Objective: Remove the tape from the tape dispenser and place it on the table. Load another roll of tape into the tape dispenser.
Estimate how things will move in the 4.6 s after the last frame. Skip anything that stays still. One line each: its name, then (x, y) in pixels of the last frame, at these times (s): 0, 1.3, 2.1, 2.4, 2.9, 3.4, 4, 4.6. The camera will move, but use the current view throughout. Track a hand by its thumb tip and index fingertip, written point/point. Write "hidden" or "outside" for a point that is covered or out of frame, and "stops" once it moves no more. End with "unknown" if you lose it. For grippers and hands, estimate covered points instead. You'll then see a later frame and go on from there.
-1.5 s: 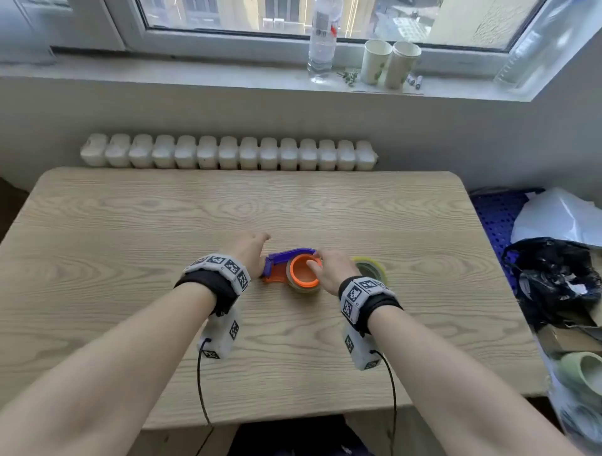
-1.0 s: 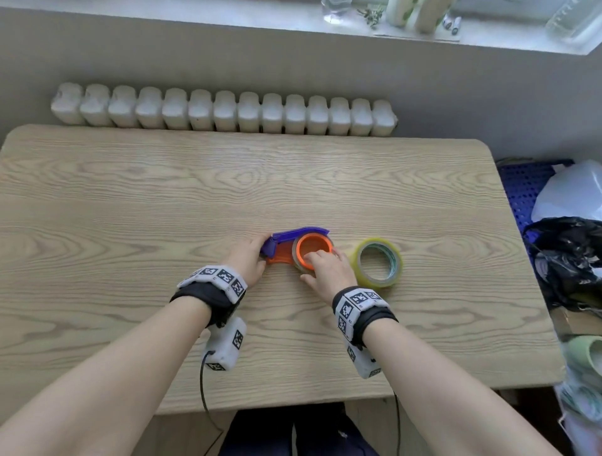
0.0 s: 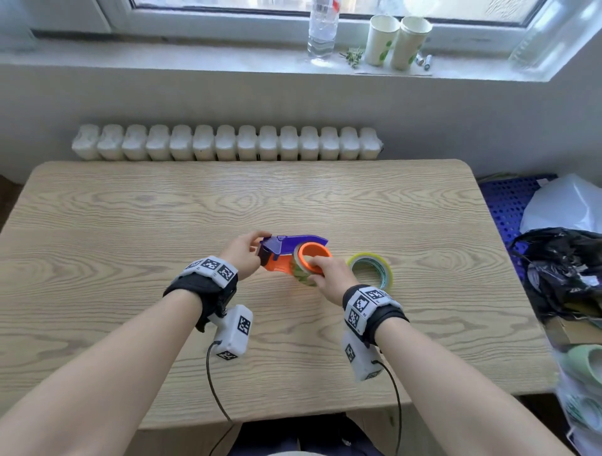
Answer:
orange and purple tape dispenser: (293, 255) (305, 200) (297, 214) (291, 221) (256, 225) (239, 249) (253, 259) (299, 269)
thin brownish tape roll: (310, 263) (326, 209) (321, 215) (313, 221) (319, 220) (301, 252) (296, 260) (294, 262)
left hand: (261, 253)/(271, 238) (298, 180)/(280, 189) (292, 190)/(272, 223) (281, 197)/(268, 218) (237, 204)/(227, 238) (220, 232)/(218, 260) (237, 243)/(231, 269) (286, 253)/(277, 276)
right hand: (310, 276)/(306, 265) (326, 227)/(317, 218) (317, 246)/(329, 180) (310, 249)/(325, 190) (310, 245)/(335, 195) (291, 268)/(312, 232) (287, 273)/(316, 234) (349, 289)/(377, 252)

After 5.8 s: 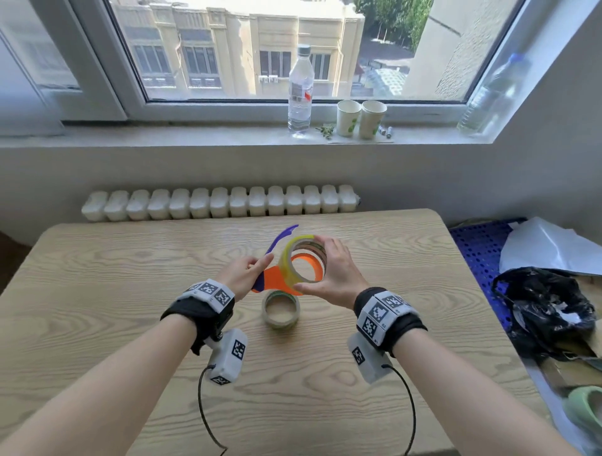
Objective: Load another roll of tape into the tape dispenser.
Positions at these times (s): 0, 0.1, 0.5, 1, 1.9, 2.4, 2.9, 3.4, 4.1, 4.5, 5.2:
orange and purple tape dispenser: (281, 272) (279, 270) (279, 278) (283, 282) (287, 279) (295, 264) (307, 243) (299, 241) (309, 249) (308, 254) (304, 255)
yellow tape roll: (304, 262) (300, 264) (297, 279) (303, 286) (308, 287) (315, 282) (307, 276) (299, 278) (302, 288) (301, 295) (297, 293)
left hand: (272, 254)/(260, 278) (271, 252)/(259, 277) (273, 257)/(259, 284) (273, 259)/(258, 285) (282, 258)/(286, 255) (246, 228)/(262, 243) (294, 258)/(309, 261) (298, 260)/(314, 262) (305, 260)/(319, 264) (308, 286)/(318, 272) (302, 288)/(312, 274)
right hand: (294, 285)/(313, 237) (291, 288)/(309, 237) (288, 302)/(304, 246) (293, 310)/(311, 251) (302, 312)/(307, 241) (302, 298)/(325, 246) (302, 269)/(324, 248) (298, 263)/(303, 254) (310, 257)/(317, 243) (313, 254)/(312, 252) (313, 251)/(310, 253)

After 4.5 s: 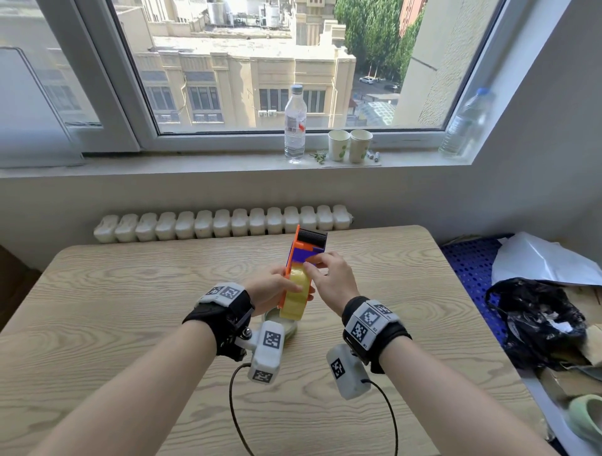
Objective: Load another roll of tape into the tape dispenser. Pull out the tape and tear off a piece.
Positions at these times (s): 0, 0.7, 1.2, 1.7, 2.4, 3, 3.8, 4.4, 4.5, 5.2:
orange and purple tape dispenser: (302, 260) (299, 262) (301, 263) (303, 267) (300, 275) (301, 272) (306, 269) (298, 266) (297, 266) (304, 274)
yellow tape roll: (295, 291) (292, 293) (294, 292) (295, 294) (283, 298) (284, 296) (288, 295) (280, 293) (280, 293) (285, 300)
left hand: (302, 289)/(312, 277) (297, 291)/(307, 280) (302, 290)/(308, 281) (306, 278)/(311, 283) (302, 273)/(301, 291) (311, 282)/(302, 290) (306, 276)/(304, 282) (298, 265)/(295, 282) (298, 266)/(294, 282) (303, 280)/(299, 292)
right hand: (307, 261)/(306, 260) (307, 259)/(305, 262) (310, 261)/(309, 264) (306, 264)/(308, 266) (302, 245)/(303, 246) (308, 240)/(313, 243) (329, 226)/(334, 230) (309, 235)/(314, 238) (309, 233)/(312, 237) (324, 242)/(330, 246)

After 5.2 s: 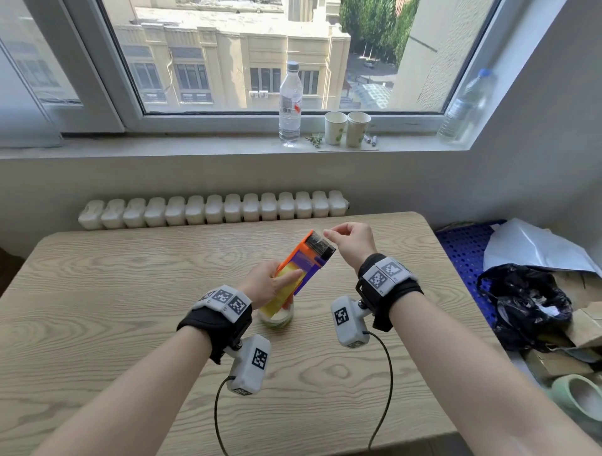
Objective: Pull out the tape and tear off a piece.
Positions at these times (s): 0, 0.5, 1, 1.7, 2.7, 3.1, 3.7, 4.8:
orange and purple tape dispenser: (302, 263) (299, 264) (292, 256) (293, 257) (298, 259) (300, 260) (293, 247) (277, 256)
yellow tape roll: (282, 290) (280, 290) (275, 286) (279, 284) (285, 277) (285, 281) (288, 289) hidden
left hand: (302, 269)/(297, 282) (300, 271)/(296, 279) (288, 263)/(290, 272) (285, 255)/(293, 269) (273, 257)/(281, 259) (275, 258)/(287, 255) (296, 231)/(301, 254) (280, 258)/(278, 265)
right hand: (323, 229)/(329, 234) (323, 230)/(327, 234) (334, 247)/(323, 242) (295, 280)/(300, 264) (318, 257)/(304, 263) (315, 263)/(300, 269) (289, 252)/(287, 250) (315, 222)/(310, 217)

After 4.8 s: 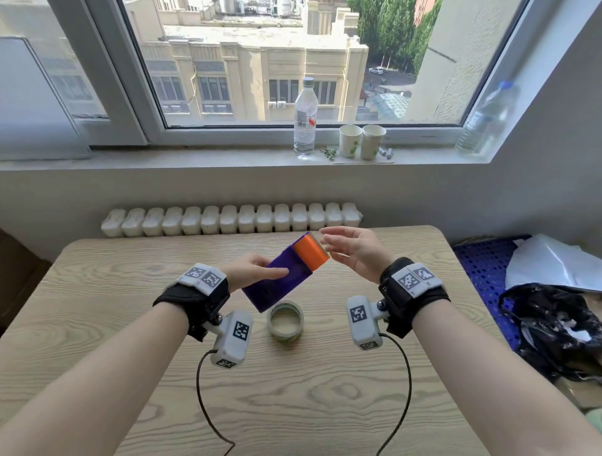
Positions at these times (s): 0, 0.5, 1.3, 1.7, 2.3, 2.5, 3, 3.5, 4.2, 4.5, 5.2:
orange and purple tape dispenser: (287, 271) (282, 270) (282, 264) (286, 265) (264, 284) (268, 287) (279, 273) (276, 269) (286, 267) (278, 264) (275, 265)
small piece of clear tape: hidden hidden hidden hidden hidden hidden hidden hidden (321, 248) (305, 255) (314, 243)
left hand: (290, 273)/(288, 280) (281, 271)/(277, 278) (286, 267)/(278, 276) (287, 265)/(281, 275) (271, 276)/(250, 287) (267, 284)/(252, 298) (276, 270)/(275, 277) (273, 264)/(263, 278) (286, 261)/(271, 278) (282, 255)/(270, 274) (274, 260)/(267, 277)
right hand: (325, 237)/(321, 232) (324, 255)/(319, 241) (332, 239)/(329, 240) (335, 236)/(333, 238) (332, 226)/(330, 227) (337, 223)/(334, 224) (315, 249)/(313, 248) (320, 245)/(319, 245) (318, 245)/(317, 245) (305, 255)/(304, 255) (317, 232)/(316, 239)

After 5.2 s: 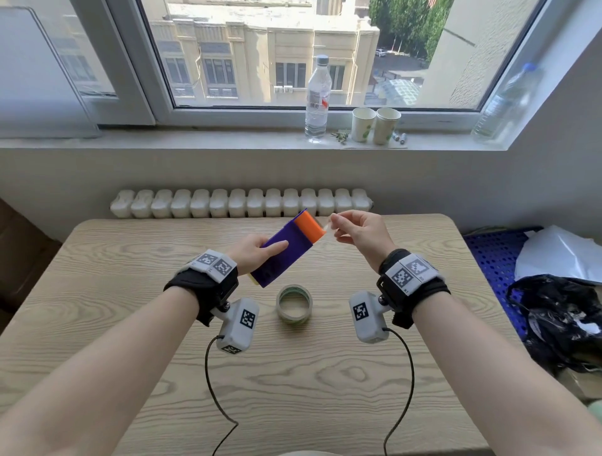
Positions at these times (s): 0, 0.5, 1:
orange and purple tape dispenser: (287, 247) (278, 262) (271, 276)
yellow tape roll: (254, 279) (262, 260) (252, 273)
small piece of clear tape: (327, 227) (318, 253) (311, 277)
left hand: (286, 242)/(279, 260) (270, 272)/(266, 274) (269, 284)/(257, 283)
right hand: (331, 216)/(330, 222) (322, 243)/(320, 250) (315, 269)/(315, 275)

